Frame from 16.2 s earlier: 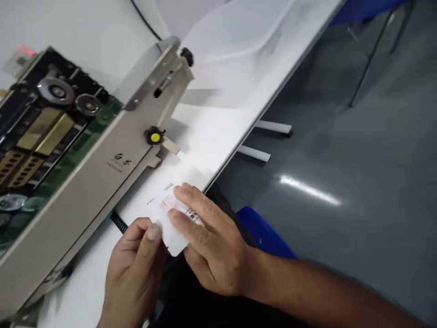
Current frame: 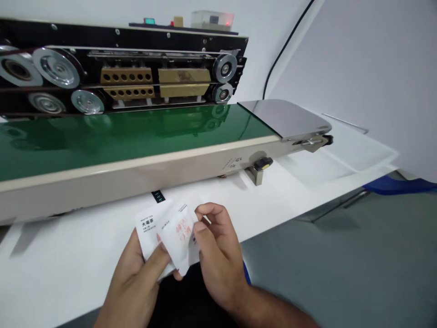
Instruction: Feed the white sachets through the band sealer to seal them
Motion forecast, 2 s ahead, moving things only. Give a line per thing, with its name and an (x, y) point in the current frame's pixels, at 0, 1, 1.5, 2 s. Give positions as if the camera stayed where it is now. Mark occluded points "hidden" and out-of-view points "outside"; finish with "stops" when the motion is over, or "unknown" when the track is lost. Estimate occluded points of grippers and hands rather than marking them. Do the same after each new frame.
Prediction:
white sachet: (180, 236) (237, 127) (257, 90) (224, 84)

